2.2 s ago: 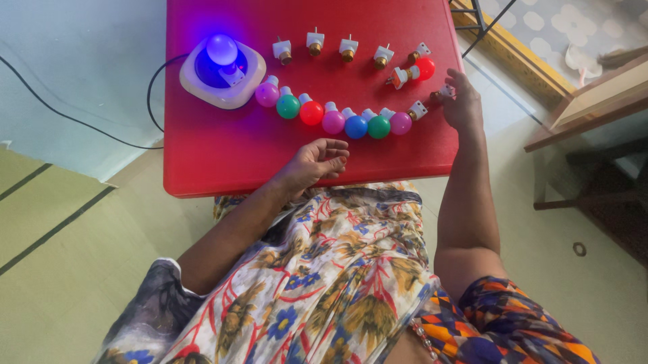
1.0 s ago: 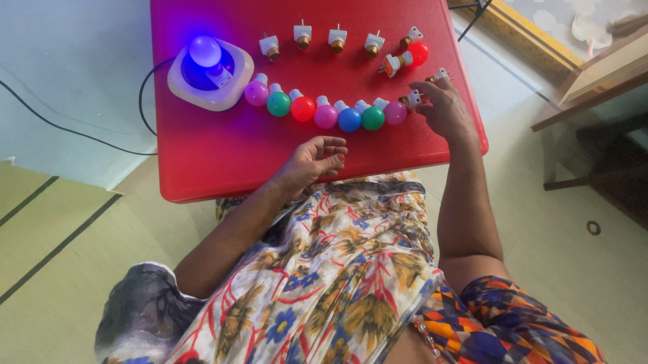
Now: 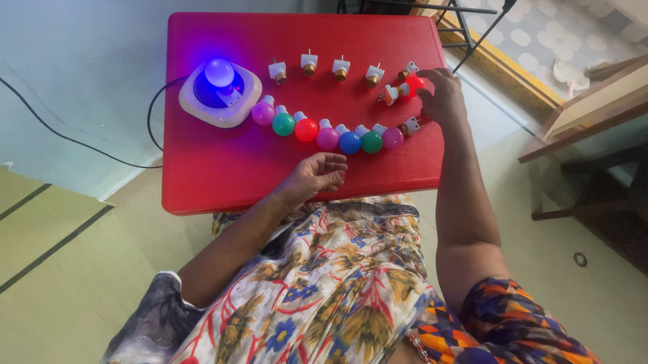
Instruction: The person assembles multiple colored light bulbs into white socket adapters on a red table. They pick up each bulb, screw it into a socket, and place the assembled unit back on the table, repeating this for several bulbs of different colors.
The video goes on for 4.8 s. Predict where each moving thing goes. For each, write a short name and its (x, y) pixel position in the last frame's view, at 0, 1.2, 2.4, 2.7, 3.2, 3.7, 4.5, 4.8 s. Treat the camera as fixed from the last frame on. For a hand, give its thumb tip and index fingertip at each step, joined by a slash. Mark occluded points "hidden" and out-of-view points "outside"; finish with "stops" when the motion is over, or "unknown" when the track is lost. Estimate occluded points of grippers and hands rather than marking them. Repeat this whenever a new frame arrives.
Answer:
red light bulb: (412, 86) (370, 136) (381, 141) (378, 139) (355, 144) (348, 136) (338, 134) (337, 137)
white socket adapter with orange trim: (390, 94) (337, 151) (324, 145) (330, 157) (330, 170) (334, 156) (409, 93) (401, 94)
left hand: (341, 174)/(344, 161) (342, 167)/(338, 135) (329, 157)/(327, 129) (334, 149)/(336, 142) (337, 139)/(346, 136) (326, 130)/(343, 125) (322, 126)/(330, 125) (320, 126)/(330, 126)
right hand: (420, 92)/(420, 72) (368, 136)/(364, 124) (383, 124)/(380, 126) (397, 121)/(377, 121) (353, 163)/(369, 121) (332, 161)/(356, 117) (401, 99)/(407, 83) (397, 100)/(404, 90)

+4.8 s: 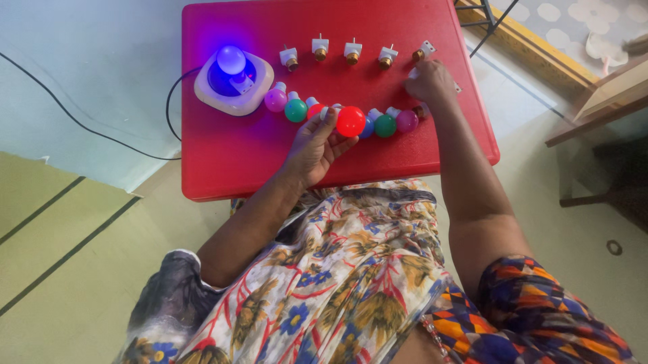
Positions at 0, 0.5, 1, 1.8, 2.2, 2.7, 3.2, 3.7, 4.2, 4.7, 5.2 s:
red light bulb: (347, 121) (350, 124) (374, 111) (421, 105) (419, 113) (414, 112) (412, 108) (413, 98) (415, 102) (409, 114) (412, 114)
white socket adapter: (456, 89) (456, 89) (456, 89) (456, 89) (456, 89) (456, 89) (456, 89) (456, 89) (456, 89) (435, 93) (435, 95)
left hand: (330, 111)/(340, 111) (333, 114)/(341, 110) (362, 119)/(359, 107) (409, 99)/(414, 85) (402, 139)/(411, 91) (403, 139)/(408, 92) (400, 140)/(410, 93) (402, 142)/(411, 85) (399, 139)/(402, 81) (402, 146)/(414, 96) (403, 148)/(415, 98)
right hand: (410, 83)/(417, 72) (434, 66)/(437, 54) (424, 120)/(417, 98) (415, 119)/(419, 88) (412, 128)/(416, 99) (410, 128)/(420, 87) (441, 127)/(453, 104) (421, 123)/(435, 104) (417, 119)/(424, 93) (428, 117)/(430, 92) (436, 100)/(437, 88)

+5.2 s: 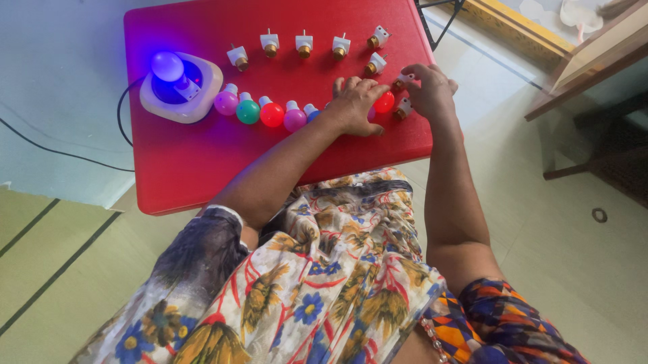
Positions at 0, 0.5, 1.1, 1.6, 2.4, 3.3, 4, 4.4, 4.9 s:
white socket adapter with orange trim: (375, 64) (375, 64) (375, 64) (375, 64) (375, 64) (375, 64) (375, 64) (389, 65) (389, 64)
white socket adapter: (378, 37) (378, 37) (378, 37) (378, 37) (378, 37) (420, 17) (341, 148) (337, 149) (341, 155)
left hand: (379, 137)/(386, 85) (378, 137)/(384, 84) (381, 134)/(380, 75) (372, 160)/(378, 124) (356, 169)/(362, 135) (355, 155)/(362, 132) (340, 144)/(350, 136) (337, 148)/(345, 139) (346, 157)/(351, 142)
right hand: (407, 85)/(407, 73) (401, 87)/(404, 74) (402, 89)/(405, 77) (397, 67)/(399, 57) (397, 55)/(394, 40) (423, 16)/outside (390, 68)/(400, 43) (393, 71)/(387, 53) (440, 67)/(442, 45)

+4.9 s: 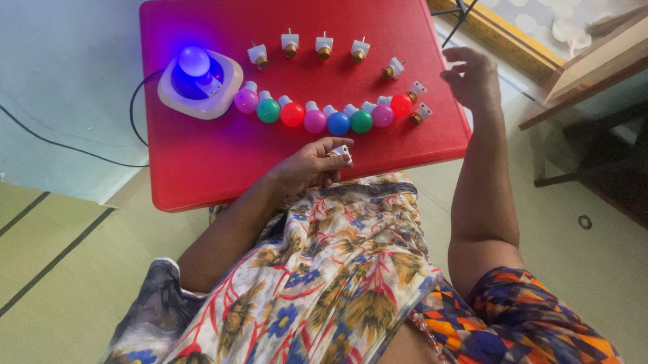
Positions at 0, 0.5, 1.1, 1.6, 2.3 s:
white socket adapter: (420, 113) (420, 110) (426, 120) (419, 129) (419, 129)
left hand: (346, 158)/(351, 143) (347, 161)/(352, 146) (350, 172)/(353, 145) (349, 181)/(343, 135) (343, 172)/(337, 146)
right hand: (441, 74)/(444, 53) (418, 113)/(424, 98) (430, 119)/(442, 99) (350, 146)/(350, 134) (353, 144)/(339, 144)

